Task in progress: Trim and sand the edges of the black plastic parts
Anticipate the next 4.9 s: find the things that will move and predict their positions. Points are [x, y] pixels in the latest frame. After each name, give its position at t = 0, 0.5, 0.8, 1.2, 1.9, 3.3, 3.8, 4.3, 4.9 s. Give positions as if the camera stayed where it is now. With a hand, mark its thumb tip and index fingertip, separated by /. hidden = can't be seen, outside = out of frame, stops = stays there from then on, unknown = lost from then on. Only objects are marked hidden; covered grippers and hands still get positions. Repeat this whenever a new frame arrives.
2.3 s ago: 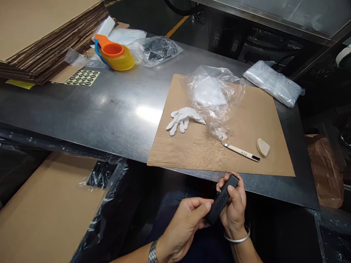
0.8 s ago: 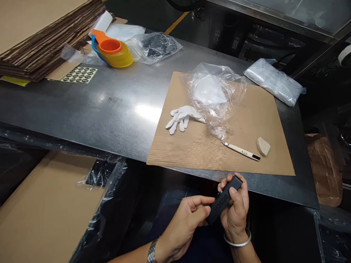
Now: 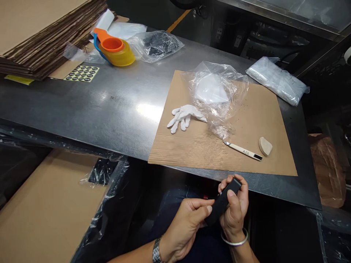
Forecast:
black plastic housing: [224, 201] [225, 199] [225, 200] [231, 197] [227, 192] [206, 149] stops
left hand: [216, 207]/[220, 203] [216, 205]/[222, 203] [217, 206]/[219, 201] [222, 218]/[224, 198] [211, 203]/[219, 194] unknown
right hand: [230, 189]/[236, 177] [233, 185]/[234, 176] [232, 186]/[235, 176] [240, 181]/[237, 176] [238, 178]/[239, 173] [216, 111]/[215, 117] [219, 106]/[220, 104] [227, 98]/[226, 97] [243, 90]/[238, 91]

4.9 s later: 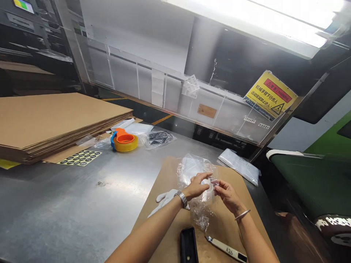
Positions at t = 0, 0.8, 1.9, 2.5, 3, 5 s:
black plastic housing: [189, 247] [189, 247] outside outside outside hidden
small clear plastic bag: [208, 192] [206, 218] [154, 248] [160, 258] [160, 259] hidden
left hand: [209, 185]/[212, 177] [209, 199]/[205, 204] [159, 250]/[162, 245] outside/[170, 261] outside unknown
right hand: [215, 186]/[212, 183] [208, 206]/[215, 212] outside outside [178, 262]/outside unknown

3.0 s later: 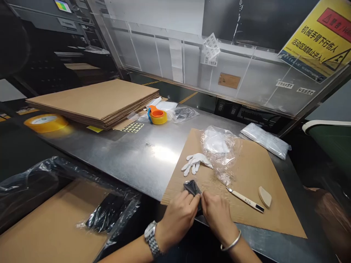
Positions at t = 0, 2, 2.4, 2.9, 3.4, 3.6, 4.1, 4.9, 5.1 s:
black plastic housing: hidden hidden outside outside [224, 189] [219, 203] [217, 234] [207, 225] [210, 244]
beige sanding block: [265, 197] [265, 197] [265, 197] [265, 197] [265, 197] [263, 196] [230, 227] [229, 247] [223, 223]

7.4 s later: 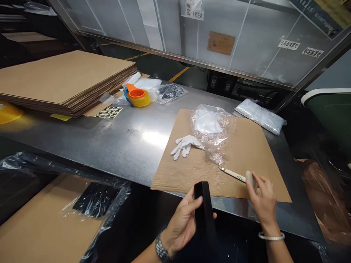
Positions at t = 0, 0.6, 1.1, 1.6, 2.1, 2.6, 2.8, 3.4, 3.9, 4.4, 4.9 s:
black plastic housing: [204, 212] [201, 209] [194, 208] [180, 200] [177, 201] [176, 202] [177, 202] [178, 203] [180, 202] stops
beige sanding block: [250, 180] [257, 173] stops
white-handled trimming knife: [235, 175] [235, 175] [234, 174] [210, 228] [207, 231] [206, 232] [206, 232] [207, 232] [210, 228] [207, 231] [208, 246]
left hand: [205, 195]/[206, 188] [199, 192]/[204, 190] [187, 187]/[193, 178] [163, 183]/[171, 171] [160, 186]/[169, 172] [159, 187]/[168, 173] [158, 188]/[168, 174] [161, 188]/[170, 173] [167, 183]/[174, 172] [169, 184]/[175, 173] [168, 189]/[174, 171]
right hand: [248, 184]/[251, 174] [239, 178]/[240, 169] [235, 175]/[233, 173] [214, 236]/[208, 216] [207, 238]/[206, 220] [207, 236]/[207, 220] [207, 236]/[207, 221] [210, 237]/[209, 223] [213, 232]/[210, 226] [211, 233]/[212, 240] [201, 233]/[202, 258]

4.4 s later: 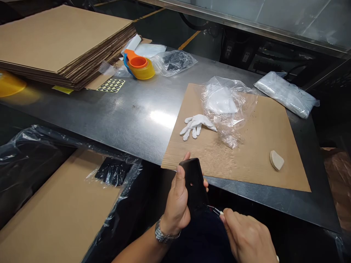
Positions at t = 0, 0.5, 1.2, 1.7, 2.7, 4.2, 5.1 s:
black plastic housing: [194, 185] [195, 185] [194, 182] [193, 182] [193, 184] [192, 184] [186, 182]
white-handled trimming knife: [221, 213] [221, 226] [213, 223] [210, 222] [209, 224] [209, 222] [207, 218]
left hand: [181, 166]/[186, 154] [180, 172]/[185, 153] [176, 164]/[185, 151] [174, 166]/[183, 151] [173, 171]/[182, 152] [171, 183]/[179, 156] [159, 180]/[168, 156]
right hand: [227, 218]/[226, 223] [214, 214]/[215, 236] [213, 226]/[214, 246] [210, 222]/[212, 242] [211, 226]/[211, 244] [209, 222]/[210, 245] [218, 227]/[209, 209]

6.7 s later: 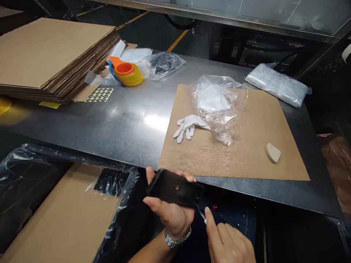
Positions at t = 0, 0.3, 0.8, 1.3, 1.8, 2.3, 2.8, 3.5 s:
black plastic housing: [175, 188] [179, 186] [194, 184] [211, 200] [217, 217] [216, 212] [217, 215] [215, 197]
white-handled trimming knife: [204, 219] [205, 215] [238, 170] [264, 159] stops
left hand: [142, 199]/[149, 168] [150, 187]/[155, 164] [181, 167]/[194, 160] [208, 175]/[225, 185] [217, 183]/[237, 195] [212, 184]/[230, 194] [216, 187]/[225, 184] [210, 170]/[230, 188]
right hand: [218, 227]/[208, 209] [219, 224]/[209, 207] [241, 180]/[239, 165] [216, 217]/[209, 214] [216, 209]/[211, 213] [222, 196]/[222, 175] [228, 189]/[222, 187] [233, 211]/[225, 180]

